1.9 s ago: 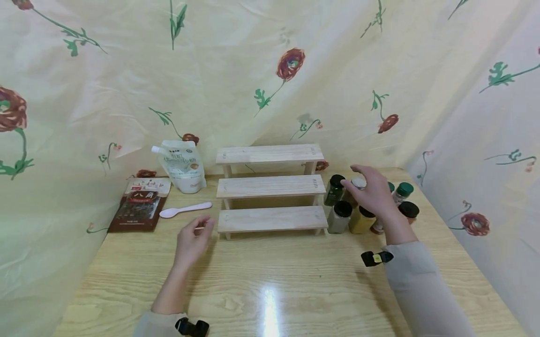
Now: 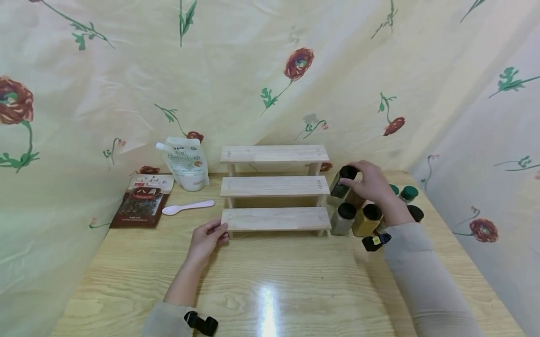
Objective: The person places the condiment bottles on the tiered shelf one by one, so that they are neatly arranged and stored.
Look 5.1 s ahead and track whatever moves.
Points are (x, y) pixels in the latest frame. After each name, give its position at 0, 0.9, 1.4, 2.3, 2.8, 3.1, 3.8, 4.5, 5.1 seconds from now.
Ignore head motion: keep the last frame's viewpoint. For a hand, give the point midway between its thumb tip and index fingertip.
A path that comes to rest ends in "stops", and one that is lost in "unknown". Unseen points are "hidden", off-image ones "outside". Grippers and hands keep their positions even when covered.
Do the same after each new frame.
black-capped jar of green herbs: (343, 183) (349, 158) (349, 148) (323, 142) (310, 141) (301, 140) (282, 138) (265, 136) (248, 138)
right hand: (352, 173) (362, 146) (363, 134) (334, 128) (319, 127) (308, 127) (288, 125) (270, 121) (253, 123)

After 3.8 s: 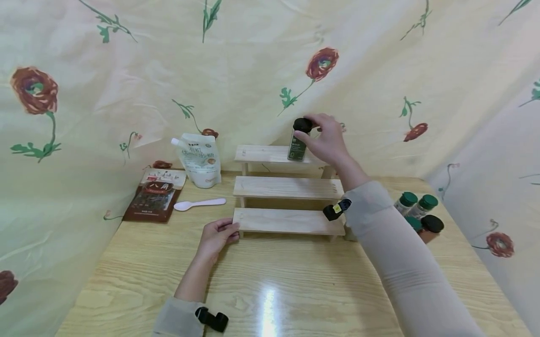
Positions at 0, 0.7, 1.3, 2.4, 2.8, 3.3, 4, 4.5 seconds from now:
black-capped jar of green herbs: (300, 139) (281, 136) (264, 138) stops
right hand: (307, 126) (288, 122) (270, 123) (315, 147) (342, 156) (363, 164) (386, 176) (390, 185)

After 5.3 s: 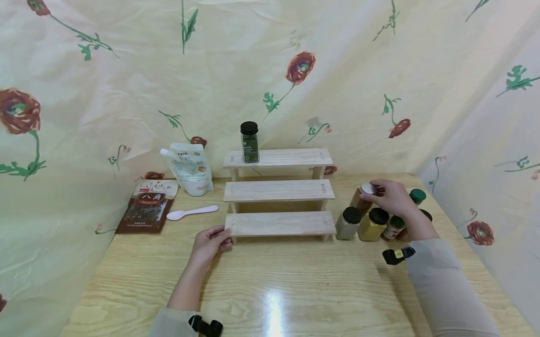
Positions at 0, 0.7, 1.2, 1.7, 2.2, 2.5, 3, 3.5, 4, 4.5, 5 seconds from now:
silver-capped jar of red-brown spice: (362, 198) (363, 189) (363, 177) (360, 168) (350, 156) (346, 153) (333, 148) (319, 145) (303, 144) (291, 142) (283, 141)
right hand: (371, 191) (374, 180) (377, 165) (373, 153) (362, 141) (356, 136) (344, 132) (328, 131) (310, 129) (297, 129) (287, 128)

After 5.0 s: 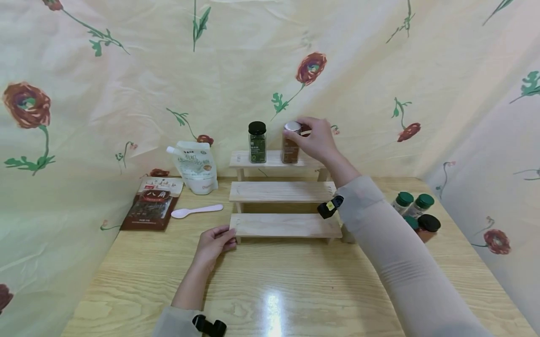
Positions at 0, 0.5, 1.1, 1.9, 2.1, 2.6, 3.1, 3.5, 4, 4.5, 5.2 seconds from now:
green-capped shaker with white label: (402, 203) (402, 203) (402, 203) (402, 203) (402, 203) (402, 203) (402, 203) (402, 203) (404, 205) (401, 202) (393, 179)
right hand: (295, 130) (298, 128) (327, 142) (362, 167) (367, 168) (381, 169) (389, 172) (406, 175) (410, 193) (407, 193) (401, 168)

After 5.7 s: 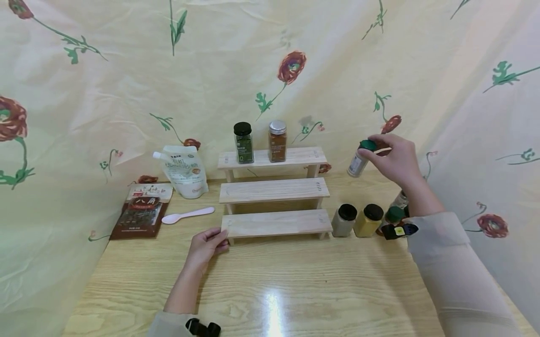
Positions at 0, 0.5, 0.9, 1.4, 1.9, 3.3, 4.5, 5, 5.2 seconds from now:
green-capped shaker with white label: (361, 159) (349, 146) (334, 142) (317, 140) (310, 140) stops
right hand: (372, 145) (360, 130) (343, 126) (326, 124) (318, 124) (363, 141) (402, 168) (415, 185) (417, 190)

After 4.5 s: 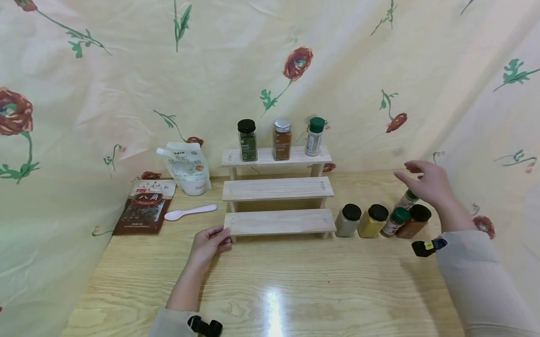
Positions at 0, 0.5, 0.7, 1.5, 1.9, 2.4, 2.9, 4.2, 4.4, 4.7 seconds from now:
green-capped shaker with dark-patterned label: (407, 200) (409, 198) (410, 198) (411, 196) (407, 187) (394, 179) (375, 176) (326, 178) (319, 178) (309, 177)
right hand: (409, 168) (422, 186) (424, 191) (424, 186) (420, 176) (406, 170) (387, 166) (337, 165) (329, 167) (319, 166)

